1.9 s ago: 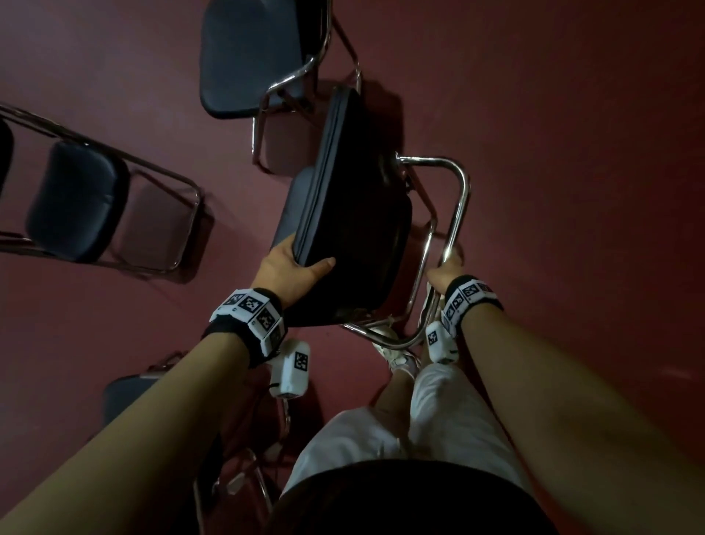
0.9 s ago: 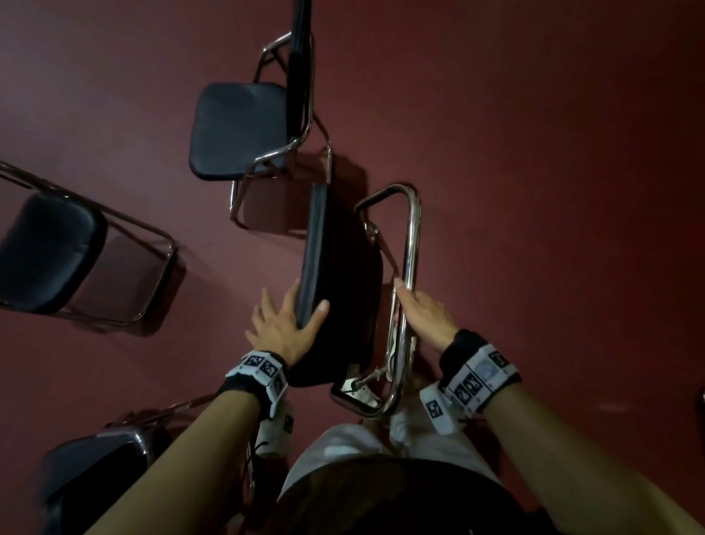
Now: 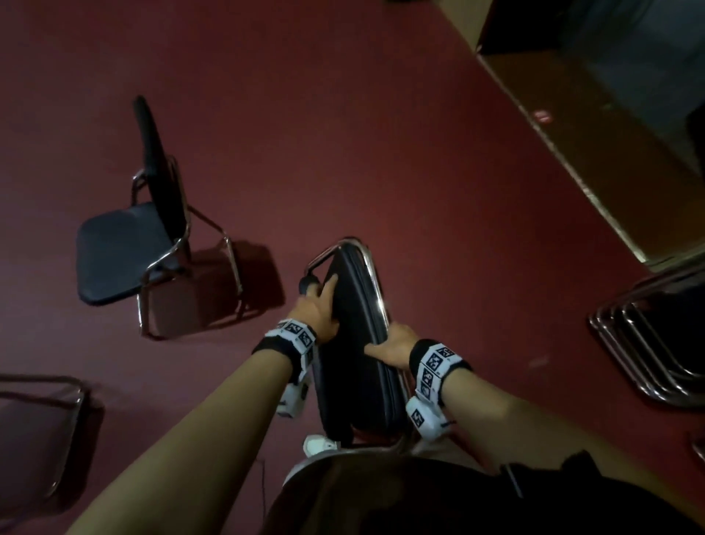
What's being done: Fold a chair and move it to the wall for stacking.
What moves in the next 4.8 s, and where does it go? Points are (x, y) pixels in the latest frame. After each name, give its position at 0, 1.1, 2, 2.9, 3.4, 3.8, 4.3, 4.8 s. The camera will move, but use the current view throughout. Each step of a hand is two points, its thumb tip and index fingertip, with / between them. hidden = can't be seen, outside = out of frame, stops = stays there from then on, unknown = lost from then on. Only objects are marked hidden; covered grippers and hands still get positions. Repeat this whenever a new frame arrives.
black folding chair: (355, 347) (612, 248) outside outside outside outside outside outside
left hand: (334, 321)/(334, 273) (577, 239)/(602, 245) outside outside outside outside outside outside
right hand: (363, 347)/(376, 345) (594, 297)/(630, 285) outside outside outside outside outside outside

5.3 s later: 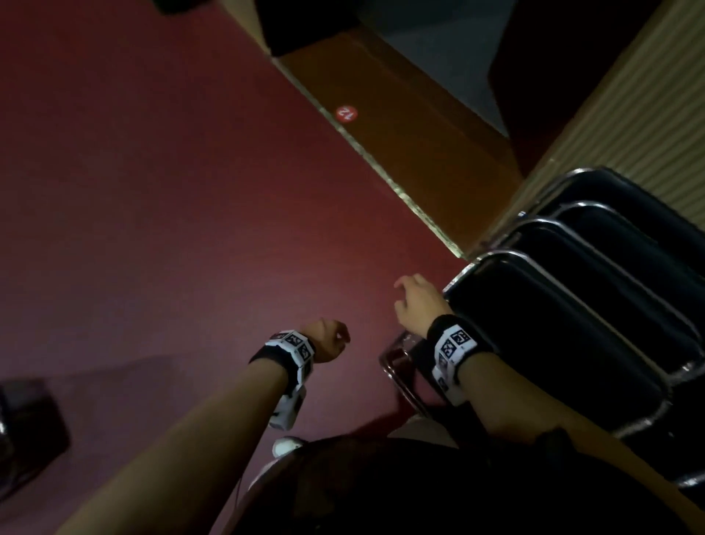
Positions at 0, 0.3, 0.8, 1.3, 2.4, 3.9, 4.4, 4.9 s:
left hand: (338, 340)/(348, 340) (148, 355)/(168, 349) outside outside outside outside outside outside
right hand: (400, 302)/(396, 287) (204, 313)/(202, 312) outside outside outside outside outside outside

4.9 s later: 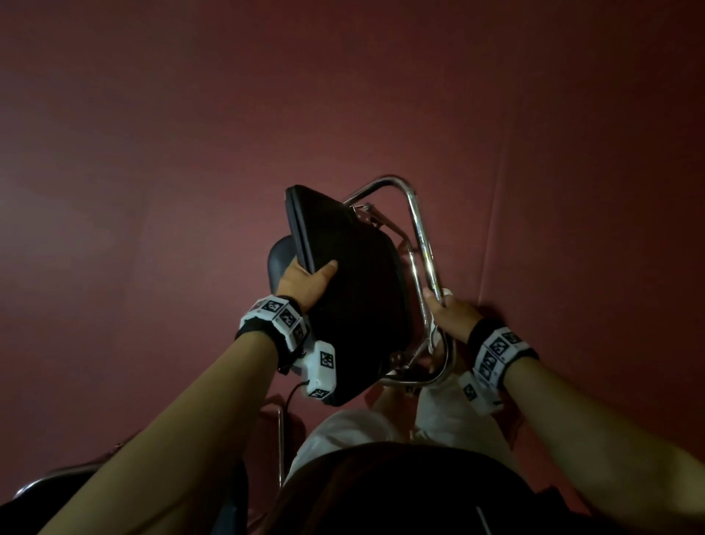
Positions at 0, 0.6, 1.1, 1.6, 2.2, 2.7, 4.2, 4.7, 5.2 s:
black folding chair with yellow mark: (355, 292) (408, 279) (460, 280) (636, 273) outside outside outside outside outside
left hand: (334, 261)/(320, 260) (442, 226)/(401, 232) (479, 212)/(467, 145) (655, 212)/(647, 199) outside outside outside outside outside
right hand: (424, 284)/(433, 306) (425, 313)/(438, 322) (452, 322)/(476, 304) (626, 312)/(633, 309) outside outside outside outside outside

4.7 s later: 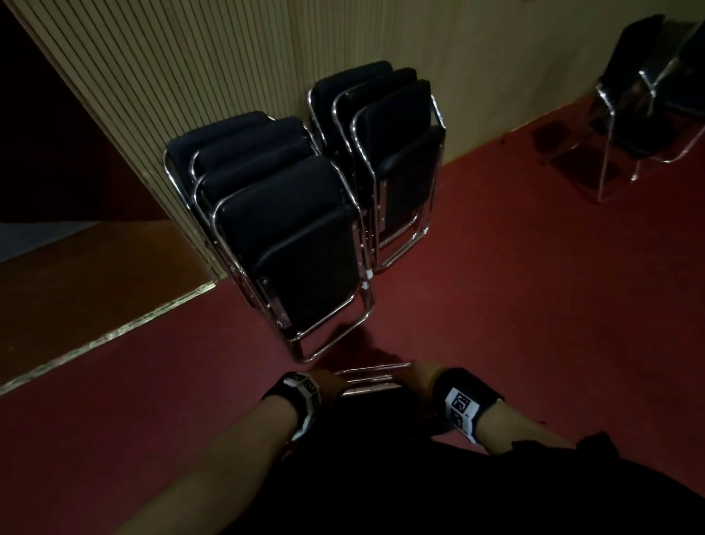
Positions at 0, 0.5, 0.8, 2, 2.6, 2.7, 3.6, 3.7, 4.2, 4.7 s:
black folding chair with yellow mark: (372, 406) (369, 361) (354, 342) (340, 236) (337, 232) (335, 235) (418, 302) (418, 302) hidden hidden
left hand: (332, 402)/(344, 385) (327, 356)/(337, 341) (323, 353)/(329, 337) (310, 223)/(293, 218) (290, 206)/(284, 201) (301, 203)/(302, 204) (638, 490)/(630, 503) outside outside outside
right hand: (416, 418)/(394, 382) (409, 354)/(388, 335) (392, 333)/(383, 322) (338, 204)/(322, 200) (336, 203)/(328, 186) (337, 208)/(334, 189) outside outside outside outside

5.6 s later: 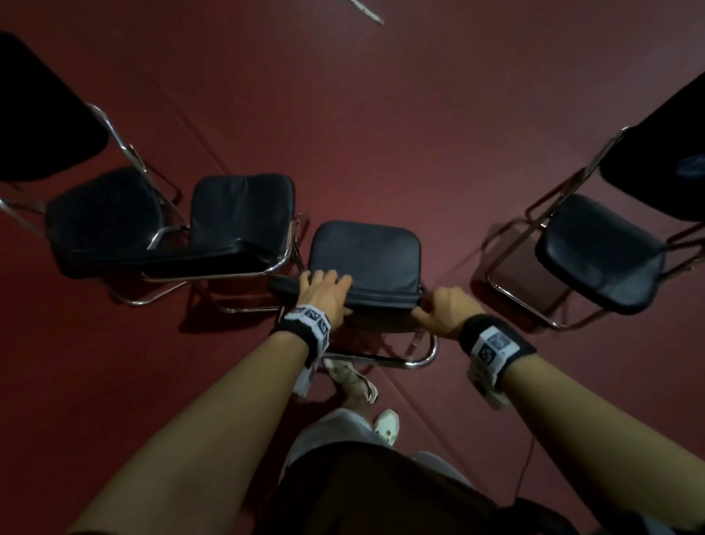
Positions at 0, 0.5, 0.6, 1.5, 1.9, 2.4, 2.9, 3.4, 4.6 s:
black folding chair: (363, 287) (358, 287) (351, 290) (352, 299) (353, 298) (357, 299) (360, 326) (337, 403) outside
left hand: (348, 311)/(347, 285) (347, 252)/(349, 236) (331, 245)/(334, 233) (330, 349)/(339, 358) (332, 352)/(343, 361) (335, 337)/(358, 340) (300, 328)/(348, 329) (291, 430)/(320, 442) outside
right hand: (415, 313)/(434, 323) (396, 262)/(402, 237) (383, 269)/(378, 237) (350, 241)/(341, 221) (345, 242)/(338, 225) (350, 258)/(357, 248) (335, 315)/(325, 303) (357, 498)/(317, 403) outside

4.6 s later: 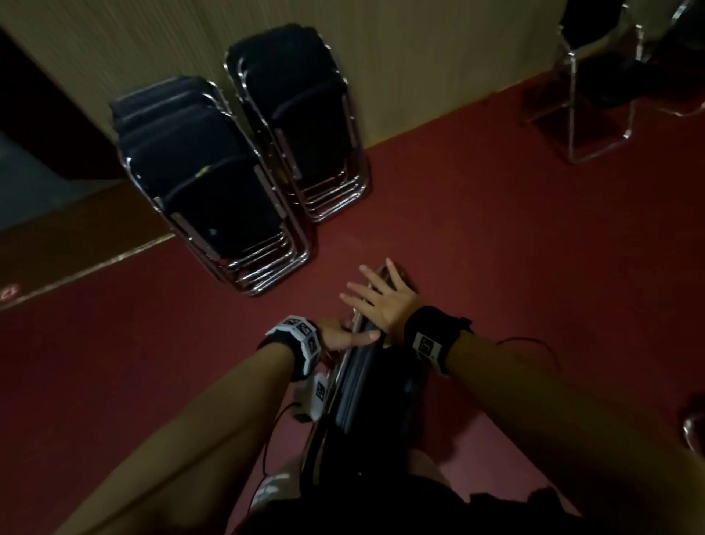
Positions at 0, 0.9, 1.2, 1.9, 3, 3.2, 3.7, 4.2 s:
black folding chair: (369, 392) (343, 149) (359, 113) (330, 81) (319, 66) (319, 75) (288, 116) hidden
left hand: (383, 334)/(350, 327) (338, 162)/(335, 157) (352, 131)/(352, 124) (326, 89)/(325, 90) (294, 107)/(285, 118) (289, 125)/(281, 135) (297, 264)/(293, 276) (413, 450)/(415, 458)
right hand: (395, 361)/(356, 302) (365, 155)/(360, 145) (378, 121)/(373, 114) (352, 97)/(346, 97) (320, 89)/(303, 75) (315, 95)/(297, 84) (271, 223)/(273, 231) (337, 439)/(343, 441)

